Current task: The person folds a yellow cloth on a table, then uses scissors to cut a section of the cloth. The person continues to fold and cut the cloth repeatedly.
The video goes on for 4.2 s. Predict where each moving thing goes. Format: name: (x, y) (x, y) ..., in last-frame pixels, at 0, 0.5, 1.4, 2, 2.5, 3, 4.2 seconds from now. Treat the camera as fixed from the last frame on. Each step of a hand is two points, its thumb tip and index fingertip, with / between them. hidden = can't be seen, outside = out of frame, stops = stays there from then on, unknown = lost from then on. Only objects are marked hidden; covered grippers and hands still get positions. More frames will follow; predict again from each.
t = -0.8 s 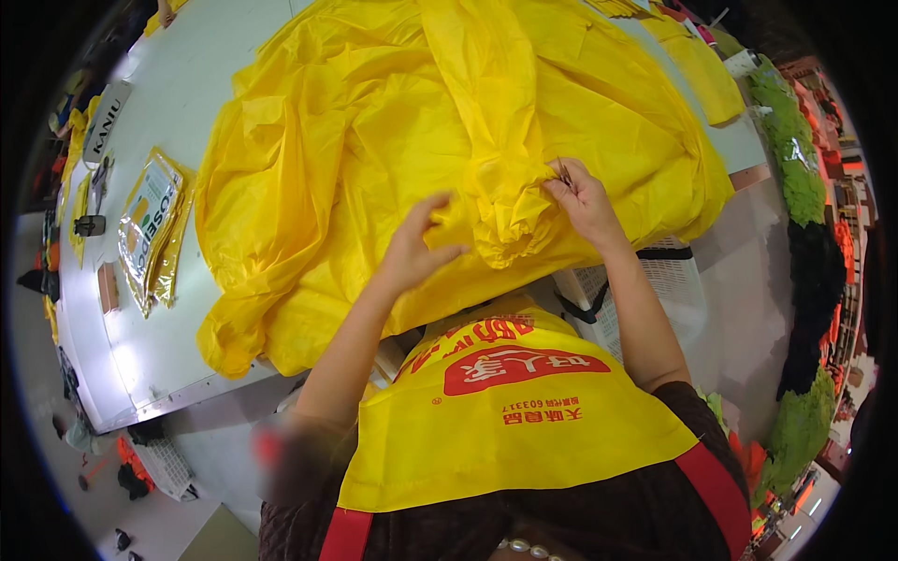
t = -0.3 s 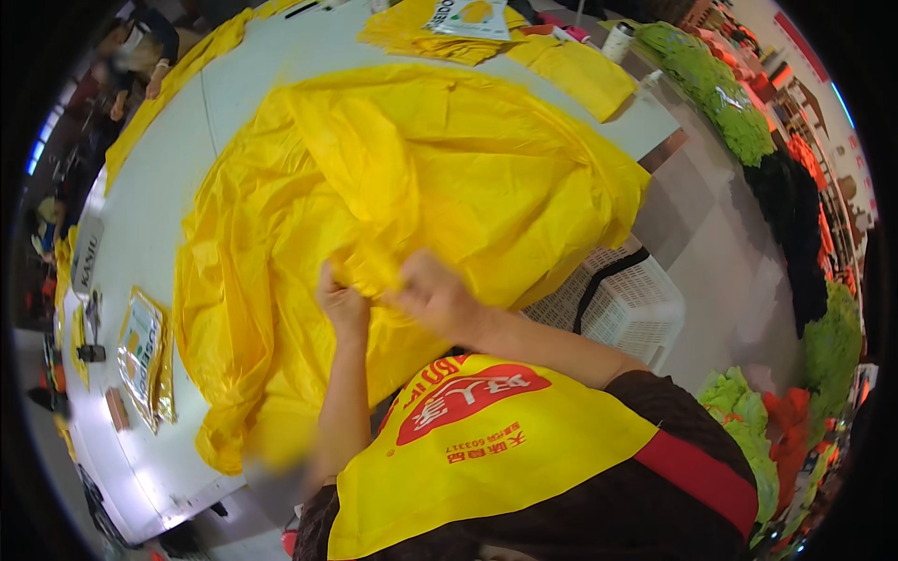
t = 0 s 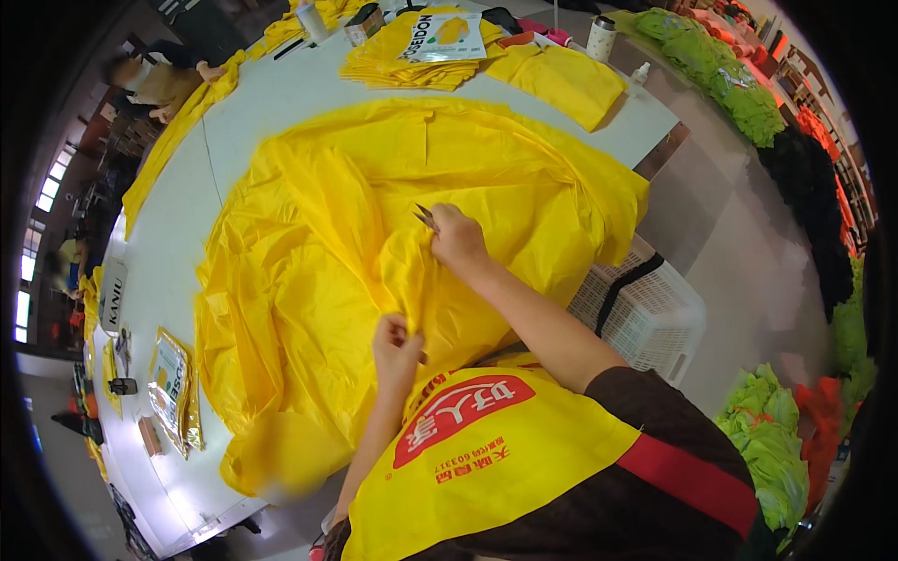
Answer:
large yellow raincoat: (400, 252) (409, 243) (350, 290) (342, 285) (340, 270) (345, 268) (351, 266)
small black thread snips: (428, 219) hidden hidden (459, 139) (435, 216) (406, 168) (421, 178)
left hand: (406, 328)/(397, 327) (205, 361)/(204, 350) (305, 462)/(305, 463) (370, 297)/(346, 284) (370, 299)/(352, 287) (363, 273)/(356, 283) (416, 201)/(411, 197)
right hand: (426, 228)/(430, 227) (498, 229)/(499, 225) (605, 254)/(616, 257) (454, 153)/(467, 149) (434, 210)/(427, 206) (402, 182)/(408, 180) (418, 194)/(429, 195)

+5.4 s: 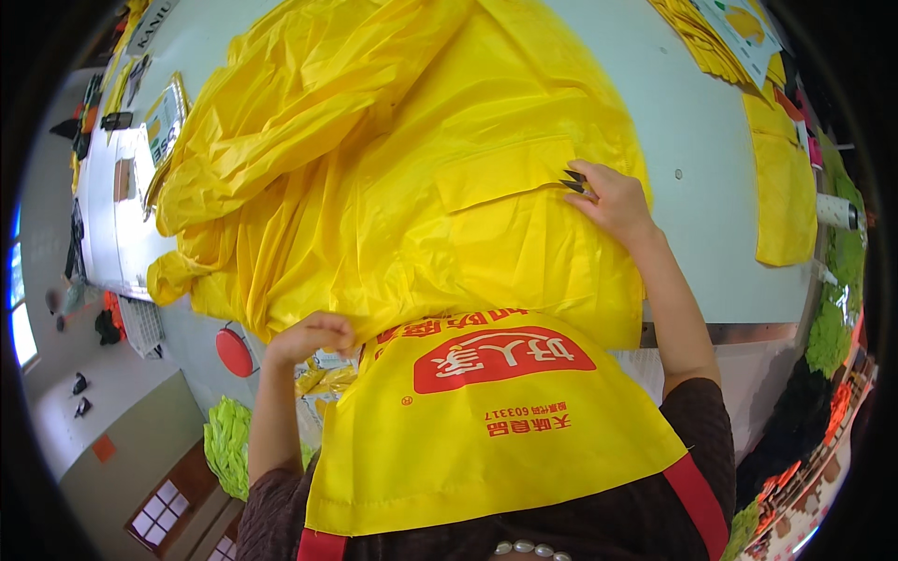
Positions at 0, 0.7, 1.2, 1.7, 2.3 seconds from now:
large yellow raincoat: (407, 161) (402, 159) (462, 164) (485, 205) (466, 227)
small black thread snips: (578, 182) (574, 115) (716, 246) (669, 277) (642, 304)
left hand: (352, 338)/(351, 348) (452, 194)/(447, 170) (445, 204)/(437, 182) (561, 302)/(574, 274) (586, 283)/(603, 290)
right hand: (573, 188)/(581, 171) (562, 127)/(578, 131) (703, 244)/(710, 245) (649, 282)/(651, 285) (624, 315)/(622, 309)

